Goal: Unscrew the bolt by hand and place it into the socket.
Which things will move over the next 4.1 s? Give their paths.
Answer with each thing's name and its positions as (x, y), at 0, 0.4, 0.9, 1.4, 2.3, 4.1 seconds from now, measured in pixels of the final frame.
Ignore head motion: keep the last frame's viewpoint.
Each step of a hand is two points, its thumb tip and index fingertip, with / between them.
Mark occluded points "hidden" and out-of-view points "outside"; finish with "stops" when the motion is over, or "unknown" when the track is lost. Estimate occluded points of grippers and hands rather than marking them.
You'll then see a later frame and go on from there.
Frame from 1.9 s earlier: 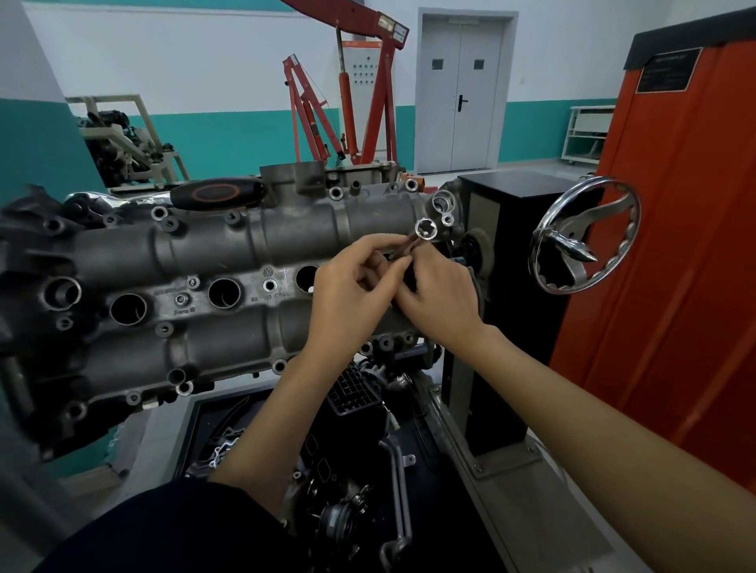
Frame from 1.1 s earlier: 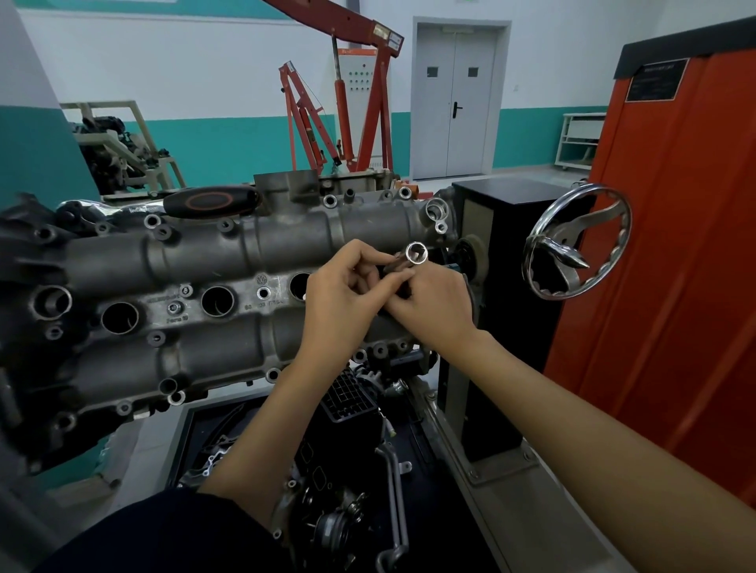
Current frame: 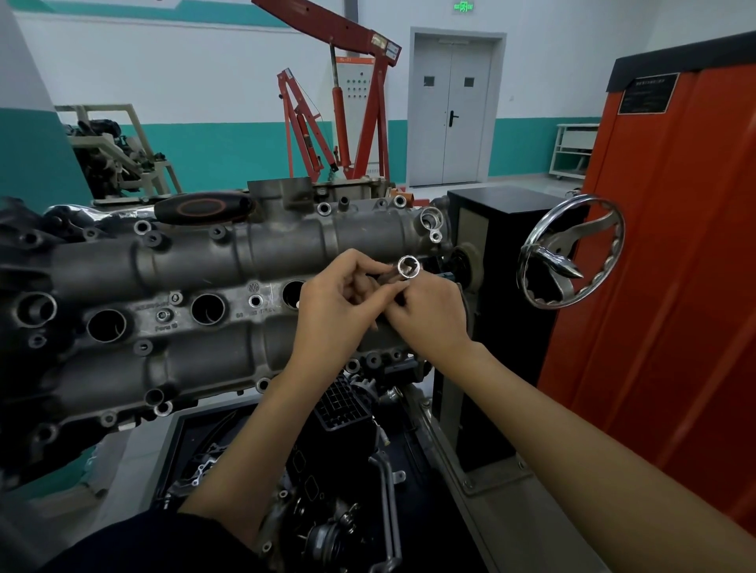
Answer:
left hand: (404, 281)/(393, 274) (395, 277)/(389, 270) (394, 276)/(388, 269) (392, 275)/(385, 271) (392, 276)/(399, 256) (398, 276)/(389, 276)

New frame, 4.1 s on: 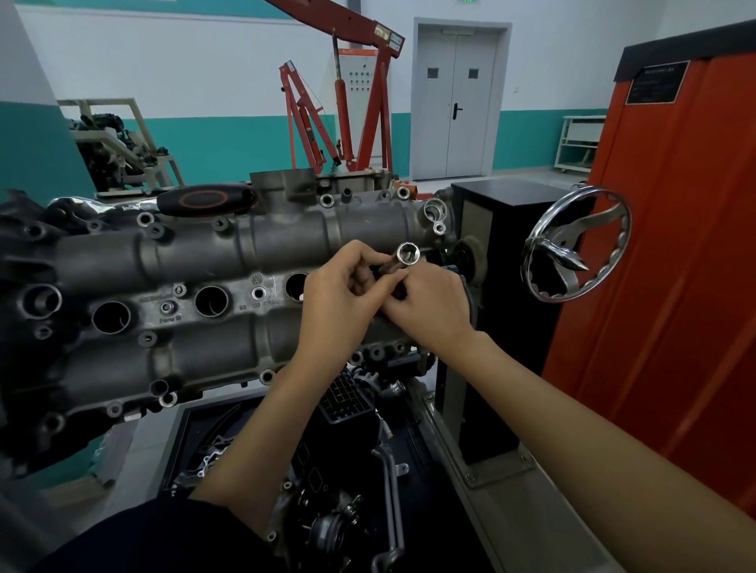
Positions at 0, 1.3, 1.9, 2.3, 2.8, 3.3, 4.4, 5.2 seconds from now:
left hand: (402, 268)/(393, 268) (404, 271)/(389, 266) (403, 269)/(402, 256) (406, 268)/(403, 256) (398, 272)/(408, 252) (387, 267)/(395, 245) (394, 277)/(382, 279) (387, 274)/(397, 245)
right hand: (364, 285)/(372, 267) (369, 283)/(374, 270) (371, 284)/(379, 275) (377, 282)/(384, 283) (379, 281)/(385, 279) (371, 279)/(381, 273) (384, 277)/(391, 288) (377, 276)/(387, 278)

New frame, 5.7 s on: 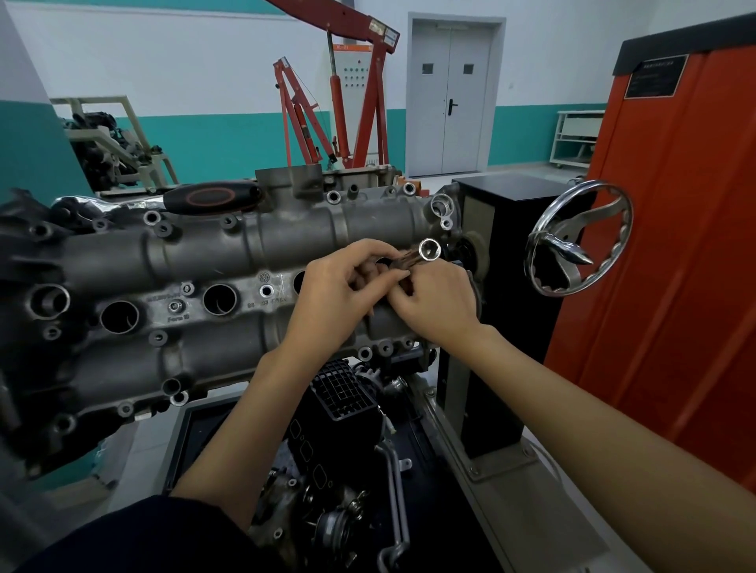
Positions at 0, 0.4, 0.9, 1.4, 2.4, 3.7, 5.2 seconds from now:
chrome socket extension bar: (416, 258) (412, 258) (415, 255) (414, 258) (415, 248) (415, 242) (419, 253)
left hand: (400, 271)/(405, 255) (403, 270)/(402, 255) (400, 270)/(404, 256) (401, 270)/(407, 253) (401, 265)/(419, 241) (401, 261)/(408, 231) (408, 271)/(418, 249)
right hand: (389, 271)/(399, 284) (387, 273)/(406, 288) (385, 273)/(408, 291) (382, 275)/(401, 286) (384, 273)/(396, 267) (397, 271)/(397, 267) (390, 269)/(389, 258)

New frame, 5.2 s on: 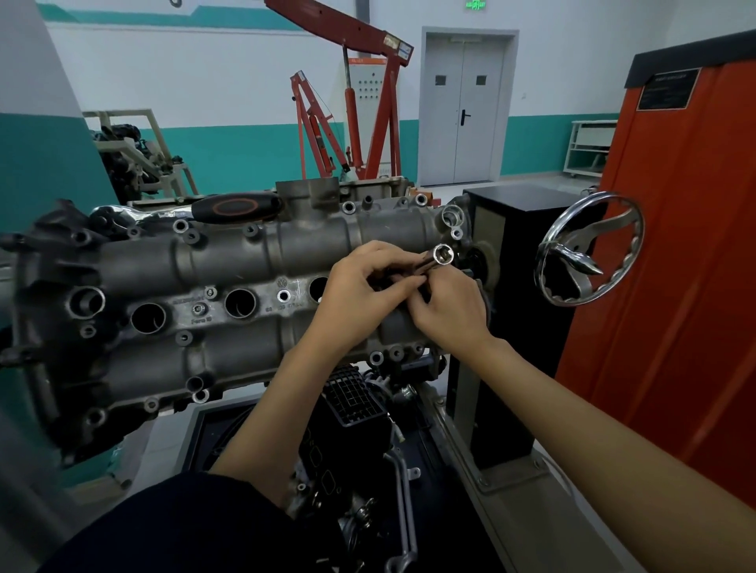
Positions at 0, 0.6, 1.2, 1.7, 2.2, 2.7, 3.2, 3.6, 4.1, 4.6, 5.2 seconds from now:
chrome socket extension bar: (430, 261) (427, 255) (418, 256) (428, 262) (425, 268) (426, 266) (421, 263) (428, 258) (431, 257) (419, 266) (414, 263)
left hand: (420, 279)/(429, 257) (426, 268)/(418, 268) (419, 266)/(405, 269) (420, 272)/(416, 259) (412, 278)/(420, 262) (416, 277)/(420, 261) (413, 277)/(410, 263) (415, 274)/(421, 252) (417, 273)/(420, 258) stops
right hand: (402, 276)/(401, 266) (399, 274)/(410, 275) (405, 277)/(413, 283) (401, 275)/(407, 283) (401, 280)/(418, 282) (397, 280)/(418, 289) (407, 281)/(416, 289) (406, 280)/(412, 281) (409, 279)/(414, 277) (403, 281)/(418, 286) (401, 280)/(411, 275)

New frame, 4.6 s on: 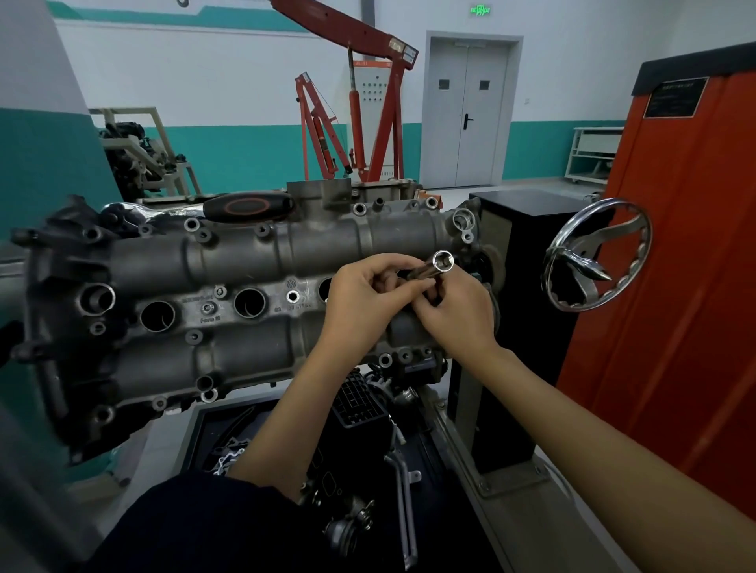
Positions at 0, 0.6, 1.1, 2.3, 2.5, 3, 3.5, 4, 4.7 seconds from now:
chrome socket extension bar: (429, 269) (425, 266) (432, 259) (426, 257) (426, 267) (429, 263) (431, 254) (434, 254) (427, 261)
left hand: (428, 281)/(428, 263) (429, 275)/(429, 266) (427, 274)/(433, 257) (425, 270)/(428, 256) (431, 277)/(423, 272) (427, 275)/(427, 262) (421, 271)/(430, 252) (424, 273)/(431, 247) (426, 273)/(433, 257)
right hand: (412, 284)/(428, 289) (410, 283)/(420, 278) (419, 280)/(420, 277) (414, 281)/(417, 276) (413, 282)/(421, 277) (410, 283)/(424, 281) (417, 279)/(417, 275) (421, 277)/(417, 279) (419, 282)/(420, 284)

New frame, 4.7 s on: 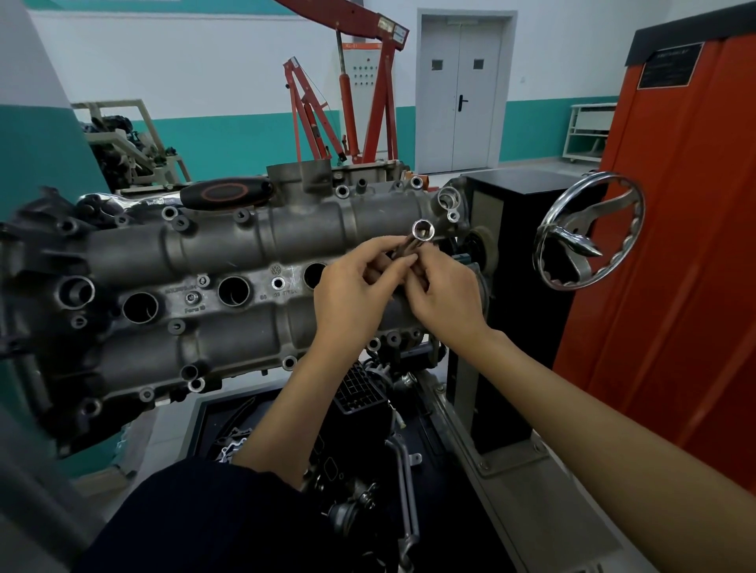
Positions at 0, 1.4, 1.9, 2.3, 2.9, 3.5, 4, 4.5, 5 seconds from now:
left hand: (411, 254)/(417, 237) (413, 258)/(415, 240) (410, 257)/(413, 246) (418, 257)/(416, 237) (417, 256)/(420, 232) (417, 256)/(416, 234) (420, 258)/(417, 241) (418, 256)/(411, 259) (417, 252)/(407, 253)

